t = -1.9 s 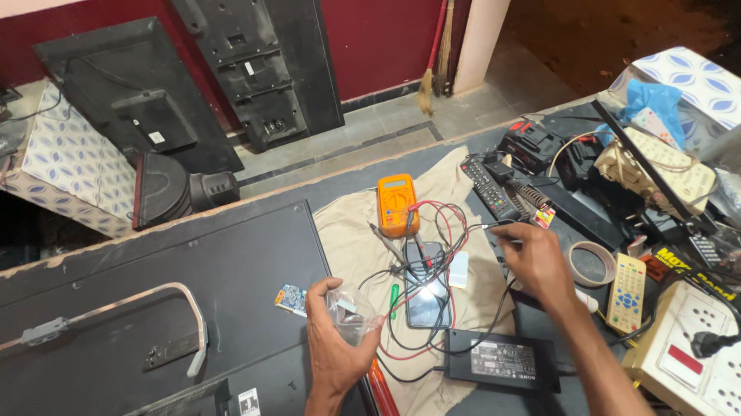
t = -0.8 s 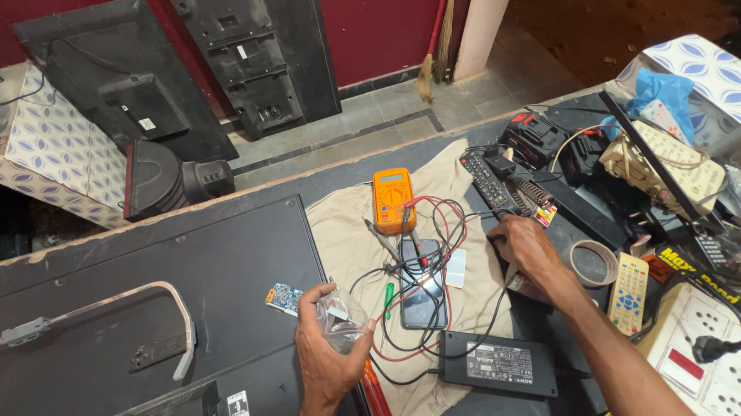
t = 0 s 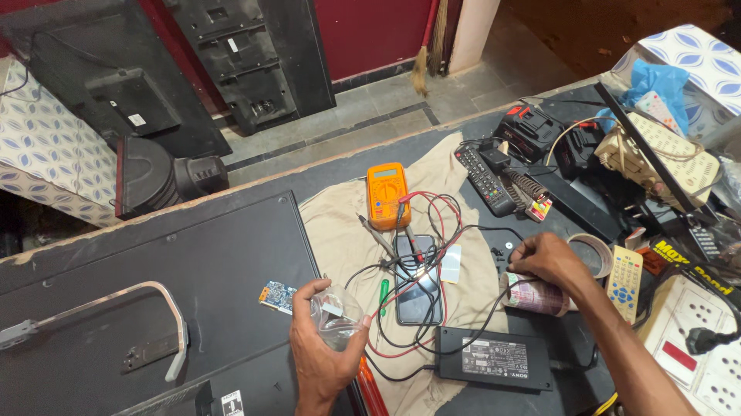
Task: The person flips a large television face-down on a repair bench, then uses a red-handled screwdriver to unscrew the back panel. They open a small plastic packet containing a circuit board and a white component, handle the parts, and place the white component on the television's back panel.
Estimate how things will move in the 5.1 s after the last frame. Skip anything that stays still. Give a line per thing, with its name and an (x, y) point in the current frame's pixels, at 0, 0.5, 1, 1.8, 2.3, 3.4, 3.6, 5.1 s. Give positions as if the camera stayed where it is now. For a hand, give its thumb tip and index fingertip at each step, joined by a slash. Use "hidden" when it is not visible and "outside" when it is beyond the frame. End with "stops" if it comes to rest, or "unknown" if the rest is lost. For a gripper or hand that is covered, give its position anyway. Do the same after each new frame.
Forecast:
clear plastic packet: (337, 317) (337, 315) (330, 315) (338, 315) (355, 318) (354, 325) (355, 324) (239, 362)
black power adapter cord: (518, 260) (508, 229) stops
left hand: (365, 318)/(325, 281) (364, 317)/(325, 282) (359, 318)/(319, 284) (367, 319)/(330, 283) (381, 323)/(344, 284) (384, 322)/(343, 284) (383, 319)/(342, 282) (270, 361)/(215, 333)
right hand: (513, 268)/(518, 266) (496, 261)/(498, 245) (509, 234)/(506, 231) (504, 241)/(500, 231) (481, 243)/(463, 231) (371, 324)/(356, 319) (372, 322)/(356, 317) (291, 285)/(285, 275)

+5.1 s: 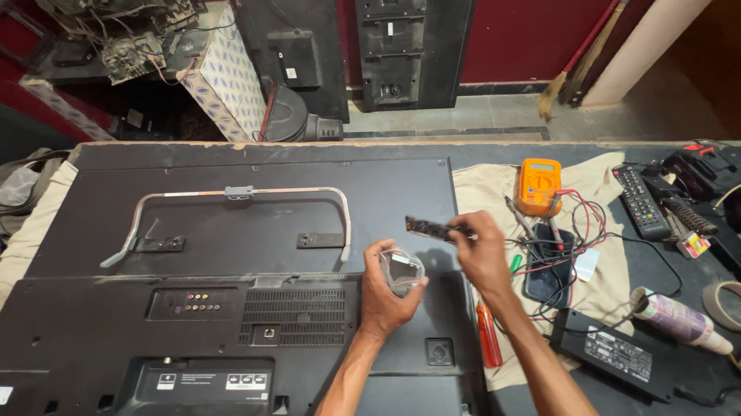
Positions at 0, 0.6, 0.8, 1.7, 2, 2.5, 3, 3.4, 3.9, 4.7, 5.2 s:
clear plastic packet: (401, 270) (405, 274) (402, 274) (409, 285) (401, 287) (403, 274) (393, 289) (376, 276) (392, 299) (387, 302) (411, 277)
small blue circuit board: (435, 230) (406, 268) (400, 267) (408, 289) (399, 288) (402, 277) (393, 298) (375, 279) (388, 302) (383, 308) (408, 282)
left hand: (424, 279)/(390, 242) (427, 285)/(394, 242) (430, 284)/(395, 241) (392, 267)/(395, 260) (392, 259)/(394, 257) (406, 291)/(399, 250) (389, 274)/(407, 264) (393, 287)/(389, 262) (411, 313)/(405, 282) (382, 273)/(396, 269) (390, 264)/(394, 257)
right hand: (452, 229)/(451, 219) (422, 267)/(417, 246) (410, 273)/(402, 246) (428, 275)/(427, 267) (432, 265)/(434, 259) (432, 260)/(447, 253) (437, 253)/(447, 242) (413, 316)/(408, 306) (414, 287)/(417, 275) (399, 279)/(399, 271) (423, 258)/(419, 254)

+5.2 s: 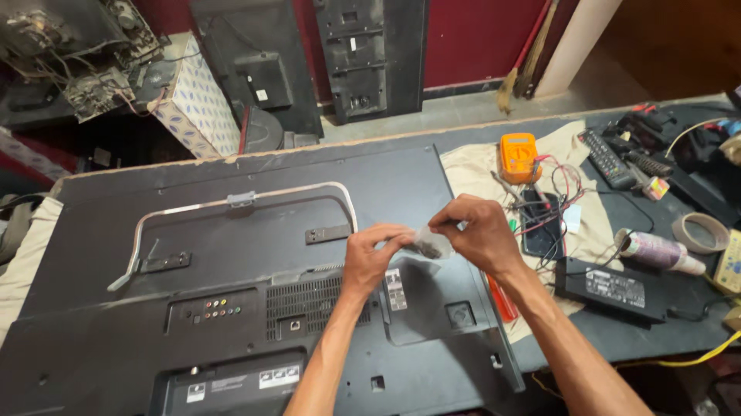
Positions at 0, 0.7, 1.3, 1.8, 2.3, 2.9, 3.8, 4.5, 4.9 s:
clear plastic packet: (428, 244) (432, 242) (424, 254) (432, 262) (417, 250) (412, 229) (430, 217) (411, 220) (411, 220)
small blue circuit board: (427, 247) (426, 244) (423, 258) (421, 258) (419, 259) (419, 232) (438, 222) (425, 222) (425, 222)
white flat ribbon cable: (571, 218) (571, 218) (571, 218) (571, 218) (571, 218) (571, 218) (560, 220) (472, 229) (405, 253)
black power adapter cord: (634, 205) (634, 205) (634, 205) (634, 205) (634, 205) (599, 194) (624, 217) stops
left hand: (407, 236)/(409, 230) (413, 234)/(415, 231) (415, 244)/(415, 238) (424, 254)/(422, 250) (395, 223)/(394, 220) (401, 215)/(384, 207) (445, 241)/(429, 223) (469, 255)/(452, 233) (400, 255)/(394, 241)
right hand: (437, 223)/(434, 219) (450, 223)/(449, 219) (444, 236)/(445, 234) (438, 251)/(440, 248) (490, 223)/(493, 216) (604, 188)/(600, 179) (559, 229)/(561, 214) (481, 243)/(476, 233) (417, 262)/(414, 253)

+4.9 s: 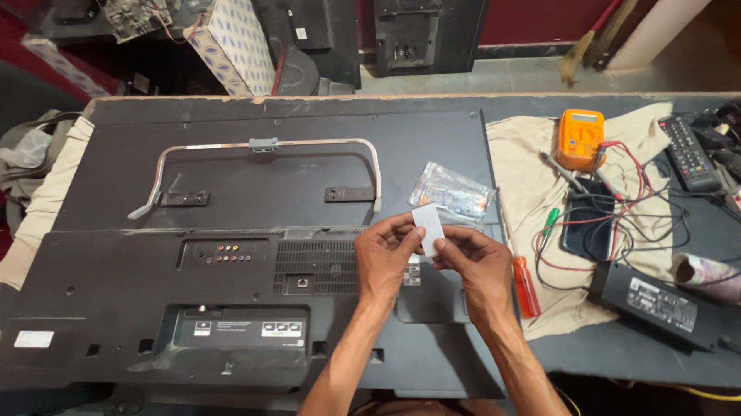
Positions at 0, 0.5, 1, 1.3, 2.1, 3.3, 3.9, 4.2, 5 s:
white flat ribbon cable: (428, 230) (418, 206) (430, 169) (429, 176) (440, 166) (430, 175) (429, 179) stops
left hand: (422, 231)/(419, 215) (414, 207)/(413, 189) (424, 174)/(424, 159) (422, 178)/(419, 162) (429, 172)/(420, 143) (431, 169)/(434, 159) (431, 173)/(434, 165) stops
right hand: (440, 241)/(438, 230) (430, 201)/(429, 194) (442, 168)/(442, 166) (438, 178)/(445, 169) (444, 182)/(467, 164) (441, 176)/(443, 168) (444, 176)/(441, 172) stops

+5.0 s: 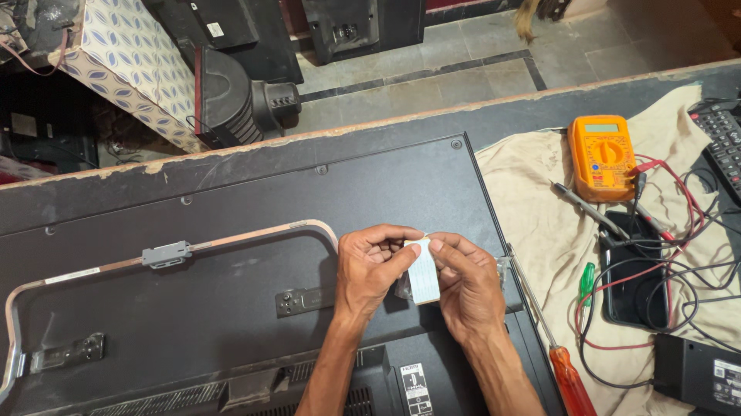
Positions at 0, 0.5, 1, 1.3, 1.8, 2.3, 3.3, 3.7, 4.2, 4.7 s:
left hand: (417, 248)/(421, 234) (419, 255)/(425, 241) (421, 258)/(428, 246) stops
right hand: (439, 242)/(429, 239) (439, 247)/(430, 244) (441, 251)/(435, 253) (441, 249)/(437, 256) (446, 247)/(428, 248) (444, 247)/(423, 247) stops

